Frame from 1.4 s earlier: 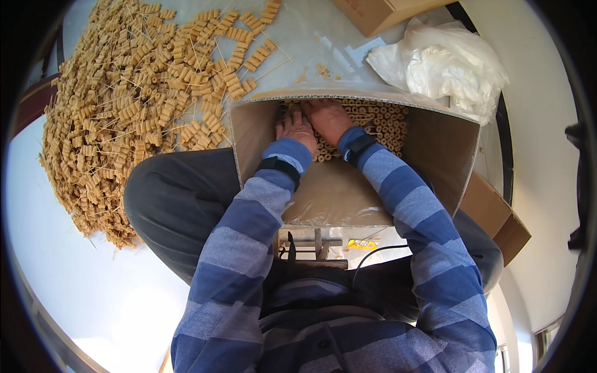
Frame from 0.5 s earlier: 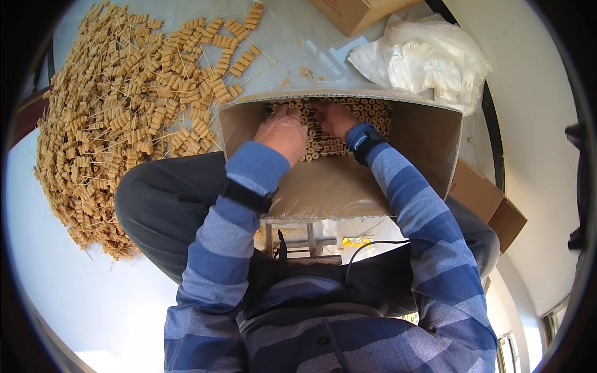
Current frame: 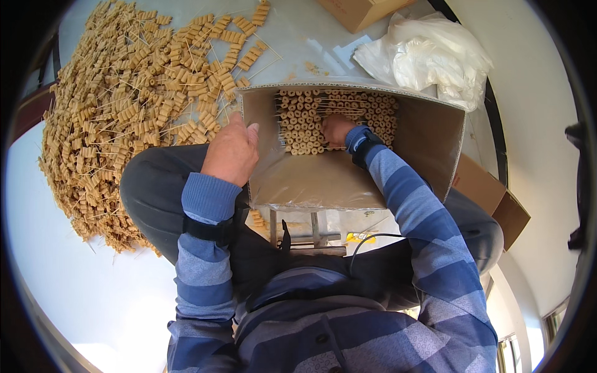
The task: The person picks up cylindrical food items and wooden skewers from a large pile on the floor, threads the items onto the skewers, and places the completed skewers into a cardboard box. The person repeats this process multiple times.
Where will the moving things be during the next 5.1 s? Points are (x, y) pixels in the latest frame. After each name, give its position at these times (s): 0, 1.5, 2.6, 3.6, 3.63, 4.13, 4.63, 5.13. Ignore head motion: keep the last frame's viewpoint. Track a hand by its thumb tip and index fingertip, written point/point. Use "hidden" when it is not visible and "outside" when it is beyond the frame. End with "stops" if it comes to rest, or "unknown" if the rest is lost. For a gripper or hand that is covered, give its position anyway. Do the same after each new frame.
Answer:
skewer of tan food rolls: hidden hidden (209, 202) (188, 220) (185, 224) (147, 247) (142, 221) (146, 225)
skewer of tan food rolls: hidden hidden hidden (178, 209) (175, 211) (129, 247) (129, 258) (139, 232)
left hand: (256, 125)/(241, 124) (197, 228)/(196, 224) (230, 206)/(229, 204) (202, 217)/(216, 220) (194, 220)/(210, 222) (165, 279)/(172, 270) (162, 287)/(168, 266) (177, 265)/(186, 253)
right hand: (330, 140)/(331, 137) (291, 259)/(279, 224) (202, 299)/(198, 283) (182, 273)/(187, 266) (178, 271)/(184, 264) (151, 265)/(161, 268) (147, 247)/(142, 231) (161, 264)/(171, 245)

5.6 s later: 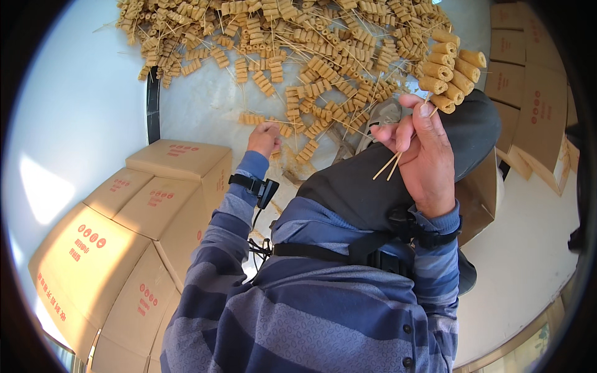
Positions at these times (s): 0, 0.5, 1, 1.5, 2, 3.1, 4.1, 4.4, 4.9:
skewer of tan food rolls: (460, 81) (438, 71) (428, 69) (416, 61) (400, 55) (409, 65) (416, 70) (429, 73) (487, 153)
skewer of tan food rolls: (438, 63) (413, 57) (403, 59) (394, 55) (381, 55) (388, 57) (396, 62) (410, 65) (479, 138)
bunch of food roll skewers: hidden hidden hidden hidden hidden (261, 117) (261, 112) (286, 57) (438, 143)
left hand: (278, 122)/(278, 127) (279, 117)/(283, 128) (301, 131)/(299, 136) (300, 129)/(300, 134) (247, 101)/(241, 104) (293, 119)/(298, 124) (298, 117)/(305, 121) (310, 107)/(320, 115) (425, 223)/(413, 236)
right hand: (429, 105)/(400, 98) (406, 110)/(379, 106) (400, 112)/(371, 109) (394, 109)/(367, 108) (382, 106)/(359, 107) (386, 115)/(363, 112) (394, 120)/(370, 115) (397, 112)/(374, 108) (447, 210)/(416, 188)

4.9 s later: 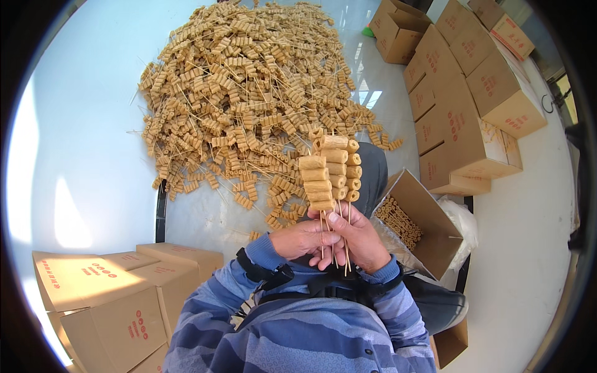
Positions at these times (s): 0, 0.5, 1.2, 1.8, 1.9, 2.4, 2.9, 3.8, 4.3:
skewer of tan food rolls: (353, 172) (403, 184) (411, 204) (414, 208) (408, 210) (403, 216) (393, 223) (401, 214) (389, 226)
skewer of tan food rolls: (337, 166) (388, 176) (403, 201) (406, 201) (400, 203) (393, 211) (382, 220) (388, 215) (391, 219)
bunch of food roll skewers: (317, 182) (367, 184) (373, 204) (375, 206) (372, 208) (361, 219) (360, 221) (364, 216) (371, 217)
left hand: (338, 235)/(342, 254) (361, 258)/(357, 264) (348, 172)/(360, 170) (364, 190)/(373, 180) (361, 193)/(368, 178) (348, 190)/(365, 183) (339, 186)/(374, 189) (357, 188)/(385, 191) (358, 192)/(387, 190)
right hand: (337, 213)/(318, 213) (372, 215)/(363, 218) (383, 238)/(368, 237) (384, 232)/(369, 238) (380, 235)/(366, 241) (383, 241)/(368, 236) (374, 252)/(354, 250) (388, 244)/(378, 247) (380, 247)/(364, 252)

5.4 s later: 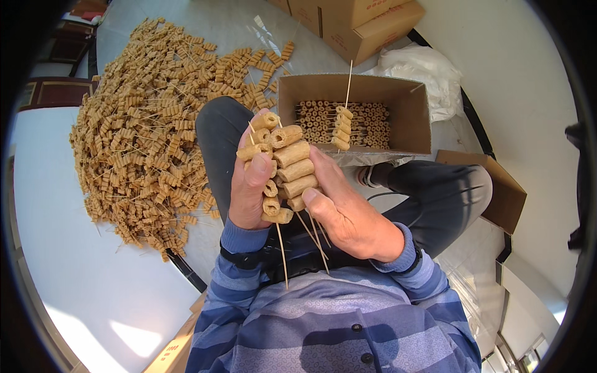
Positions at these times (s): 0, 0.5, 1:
skewer of tan food rolls: (342, 128) (328, 128) (328, 128)
skewer of tan food rolls: (294, 168) (296, 161) (295, 143)
left hand: (256, 154)/(268, 121) (230, 150)/(271, 133) (248, 163)/(268, 136)
right hand: (305, 197)/(304, 146) (298, 183)/(305, 154) (300, 156)/(304, 140)

